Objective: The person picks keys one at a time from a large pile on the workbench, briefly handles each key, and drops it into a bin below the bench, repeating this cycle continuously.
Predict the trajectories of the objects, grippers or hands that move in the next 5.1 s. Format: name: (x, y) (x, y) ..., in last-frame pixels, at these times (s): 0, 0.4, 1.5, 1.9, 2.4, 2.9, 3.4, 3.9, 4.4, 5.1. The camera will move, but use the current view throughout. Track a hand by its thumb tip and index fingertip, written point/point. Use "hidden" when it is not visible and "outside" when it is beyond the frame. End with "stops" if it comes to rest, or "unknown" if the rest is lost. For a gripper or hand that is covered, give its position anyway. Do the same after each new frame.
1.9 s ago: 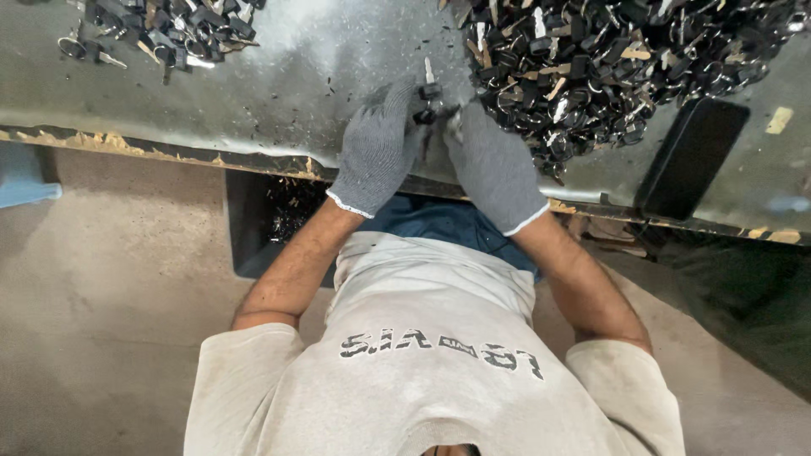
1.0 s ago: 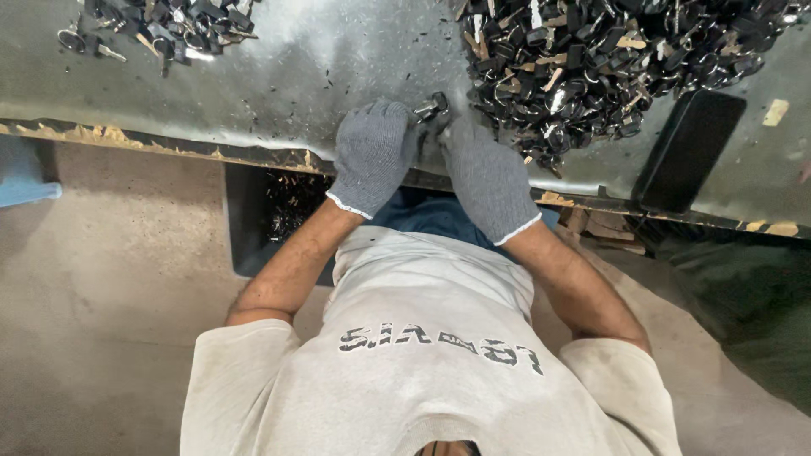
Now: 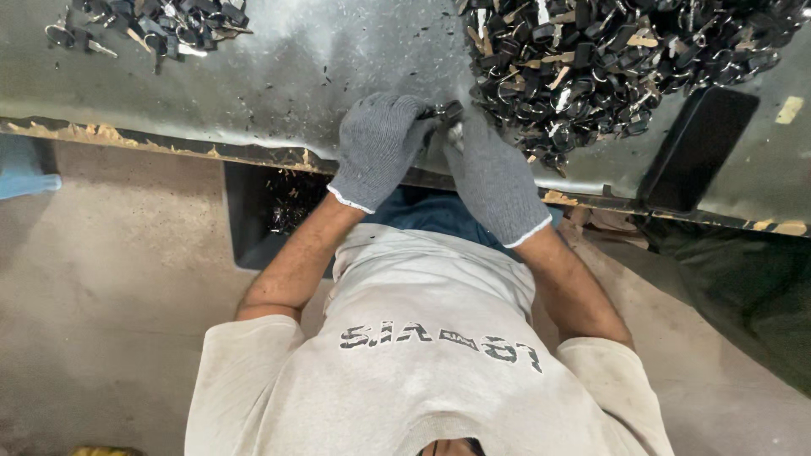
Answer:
small metal trimming blade: (455, 132) (448, 113) (444, 136) (444, 140) (449, 139) (449, 139) (445, 142) (441, 134) (437, 125) (434, 125)
left hand: (427, 128)/(422, 110) (418, 128)/(421, 92) (477, 56)/(511, 37) (453, 95)/(473, 65) (412, 134)/(402, 91) (406, 130)/(391, 88) (419, 134)/(401, 93) (409, 133)/(412, 113) (415, 128)/(413, 115) (416, 131)/(409, 99)
right hand: (449, 144)/(468, 123) (438, 127)/(452, 120) (443, 160)/(461, 138) (446, 160)/(462, 134) (448, 153)/(464, 132) (444, 150)/(454, 107) (440, 154)/(456, 137) (442, 140)/(457, 119) (437, 146)/(451, 94) (444, 141)/(461, 132)

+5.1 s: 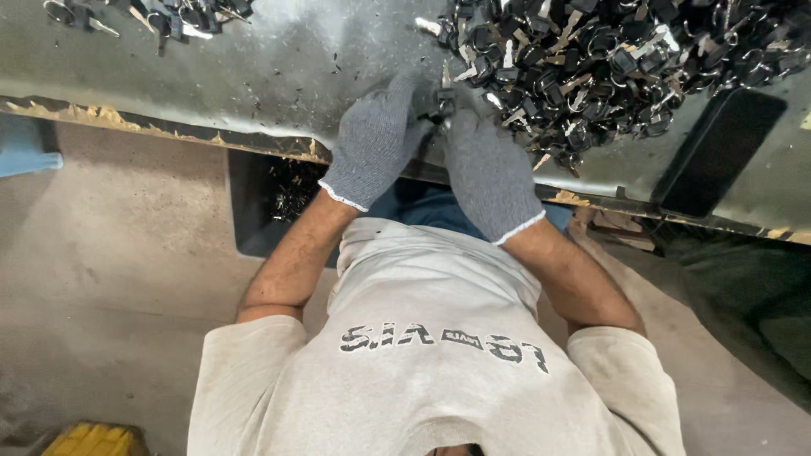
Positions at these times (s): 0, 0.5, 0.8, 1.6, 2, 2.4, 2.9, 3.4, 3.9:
small metal trimming blade: (445, 118) (443, 117) (443, 120) (444, 127) (447, 140) (449, 128) (437, 140) (462, 135) hidden
left hand: (426, 123)/(421, 89) (421, 127)/(426, 106) (416, 131)/(427, 99) (421, 134)/(430, 103) (426, 138)/(418, 128) (425, 143)/(418, 138) (426, 148)/(416, 146) (428, 134)/(417, 125) (420, 138)/(424, 125)
right hand: (455, 135)/(472, 126) (449, 135)/(463, 111) (449, 139)/(461, 122) (425, 159)/(431, 140) (457, 156)/(468, 138) (445, 154)/(459, 128) (444, 149)/(453, 132) (458, 144)/(478, 87) (463, 135)/(469, 130)

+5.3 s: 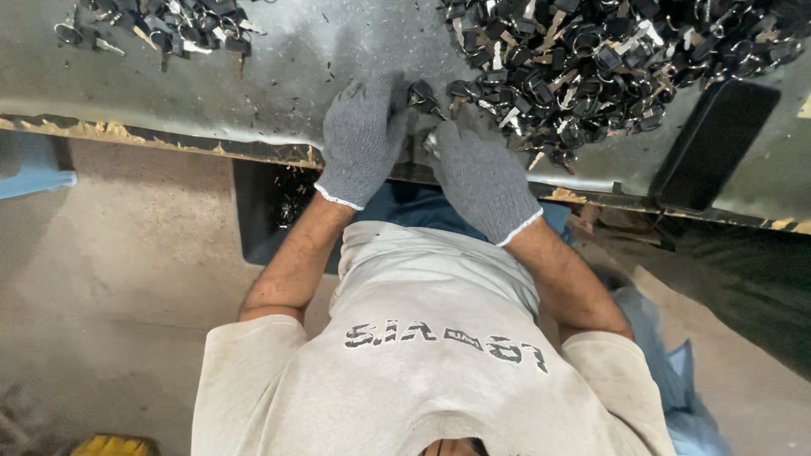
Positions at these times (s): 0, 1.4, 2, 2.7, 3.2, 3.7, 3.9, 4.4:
black-headed keys on a ring: (422, 98) (428, 109) (430, 110) (429, 105) (434, 103) (435, 121) (436, 119) (430, 83)
small metal trimming blade: (432, 142) (438, 124) (443, 132) (448, 125) (451, 120) (442, 136) (438, 142) (442, 152)
left hand: (407, 111)/(399, 79) (411, 126)/(410, 110) (420, 128)/(413, 104) (406, 136)/(410, 98) (416, 139)/(411, 100) (428, 160)/(420, 153) (423, 153)/(414, 146) (442, 112)/(444, 72)
right hand: (439, 166)/(451, 143) (429, 141)/(439, 117) (433, 150)/(446, 127) (443, 143)/(447, 132) (441, 132)/(465, 94) (454, 152)/(462, 148) (434, 163)/(440, 140) (443, 166)/(450, 97)

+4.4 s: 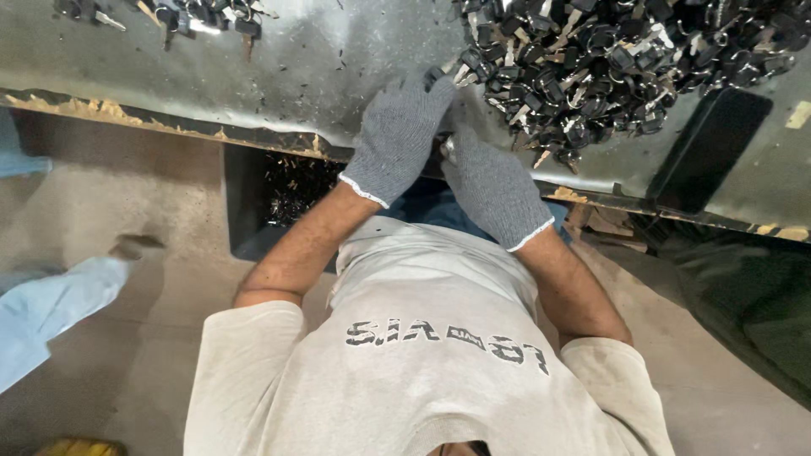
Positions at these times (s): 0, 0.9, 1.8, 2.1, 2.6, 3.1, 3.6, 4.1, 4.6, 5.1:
black-headed keys on a ring: hidden hidden (448, 96) (447, 93) (429, 56) (437, 91) (443, 94) (443, 92) (435, 91) (451, 111)
small metal trimming blade: (447, 148) hidden (457, 125) (454, 130) (450, 137) (443, 114) (456, 127) (456, 117) (456, 106) (446, 115)
left hand: (448, 109)/(453, 68) (452, 76)/(454, 37) (429, 120)/(426, 100) (426, 118)/(431, 106) (450, 98)/(449, 56) (423, 119)/(425, 100) (426, 123)/(421, 84) (421, 125)/(429, 97) (421, 121)/(415, 79) (426, 145)/(422, 137)
right hand: (446, 163)/(458, 92) (444, 158)/(456, 108) (451, 138)/(467, 118) (456, 124)/(464, 118) (450, 160)/(470, 122) (439, 137)/(458, 96) (451, 144)/(465, 111) (453, 138)/(464, 128) (449, 124)/(473, 82) (455, 143)/(465, 138)

